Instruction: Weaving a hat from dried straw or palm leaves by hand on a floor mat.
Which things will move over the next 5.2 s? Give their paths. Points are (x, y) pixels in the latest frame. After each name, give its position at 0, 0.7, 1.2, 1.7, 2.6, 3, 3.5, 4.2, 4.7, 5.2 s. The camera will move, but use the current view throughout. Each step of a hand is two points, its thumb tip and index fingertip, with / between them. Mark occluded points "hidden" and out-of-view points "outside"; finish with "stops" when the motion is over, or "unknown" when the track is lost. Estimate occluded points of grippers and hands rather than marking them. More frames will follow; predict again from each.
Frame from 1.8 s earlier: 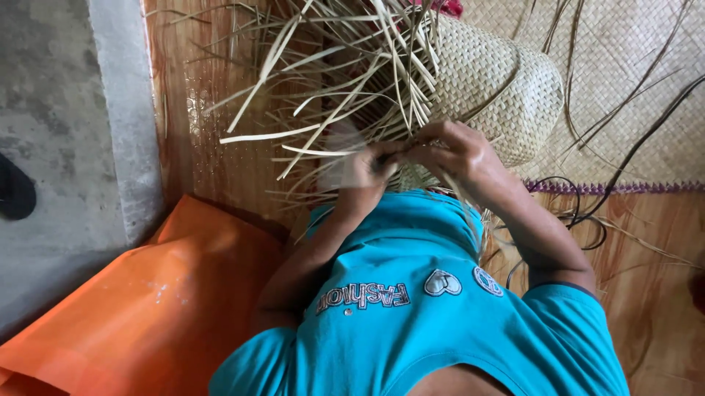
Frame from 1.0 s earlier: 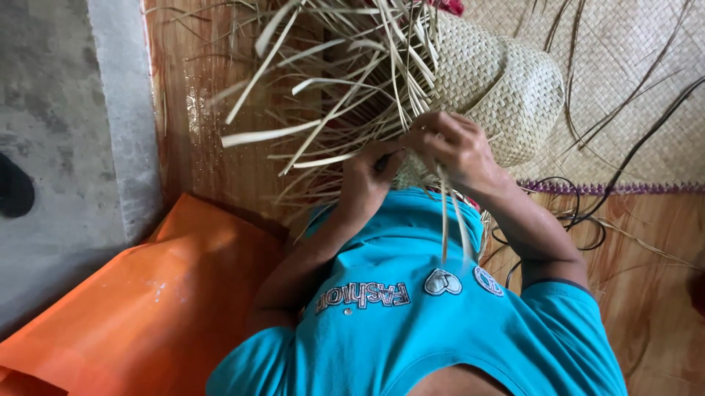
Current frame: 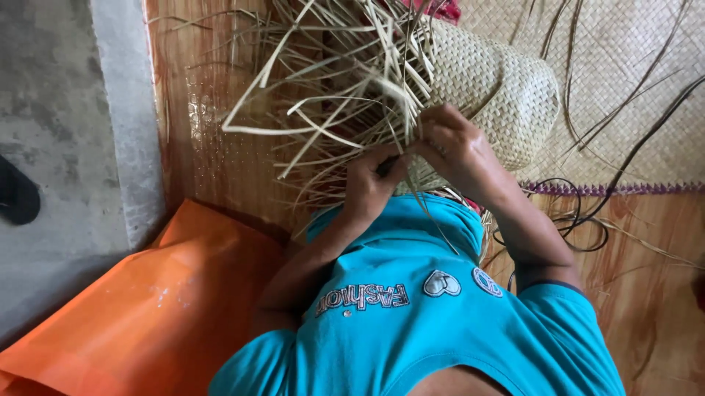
partly woven straw hat: (463, 95) (460, 98) (459, 98) (460, 98) (459, 103) (436, 83) (436, 85) (447, 91) (454, 88) (457, 89)
left hand: (407, 152)/(406, 156) (409, 151)/(403, 163) (405, 149)/(407, 155) (411, 148)/(411, 155) (427, 140)/(416, 141) (405, 130)/(397, 131) (389, 124)/(370, 158) (406, 147)/(410, 145) (408, 133)/(388, 156) (406, 144)/(392, 152)
right hand: (412, 141)/(421, 140) (416, 140)/(412, 139) (420, 162)/(420, 162) (418, 138)/(415, 140) (418, 184)/(424, 175) (402, 166)/(400, 161) (408, 168)/(399, 159) (422, 149)/(410, 144) (401, 178)/(395, 183) (370, 176)/(363, 178)

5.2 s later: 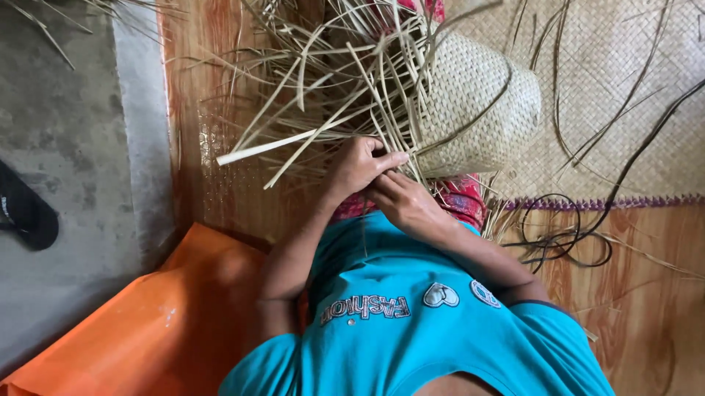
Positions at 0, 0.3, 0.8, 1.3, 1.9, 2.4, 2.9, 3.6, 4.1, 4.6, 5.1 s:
left hand: (404, 159)/(392, 168) (392, 166)/(396, 156) (388, 166)/(396, 164) (389, 168)/(392, 169) (398, 167)/(402, 166) (400, 161)/(405, 162) (401, 158)/(407, 155) (404, 154)/(411, 149) (402, 155)/(410, 149) (394, 158)/(395, 155) (399, 159)/(398, 155)
right hand: (370, 190)/(364, 193) (398, 172)/(402, 164) (398, 176)/(410, 168) (400, 187)/(406, 181) (424, 169)/(409, 166) (414, 147)/(407, 159) (424, 144)/(415, 150) (421, 148)/(420, 148) (421, 154)/(426, 149) (453, 127)/(457, 128) (434, 152)/(420, 143)

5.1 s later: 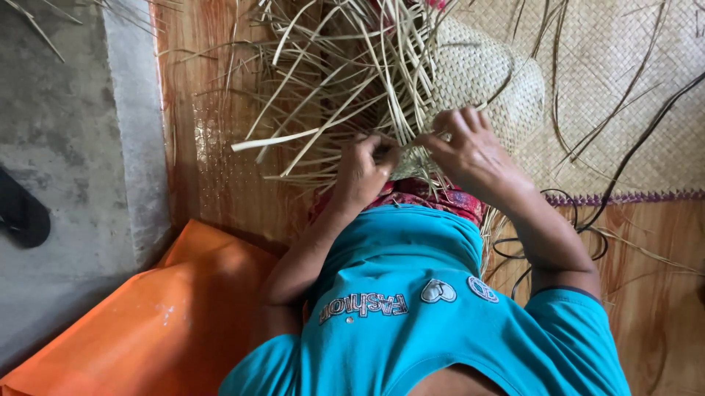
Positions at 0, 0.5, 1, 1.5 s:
right hand: (435, 146)/(420, 137) (405, 144)/(408, 140) (404, 157)/(404, 158) (411, 155)/(403, 149)

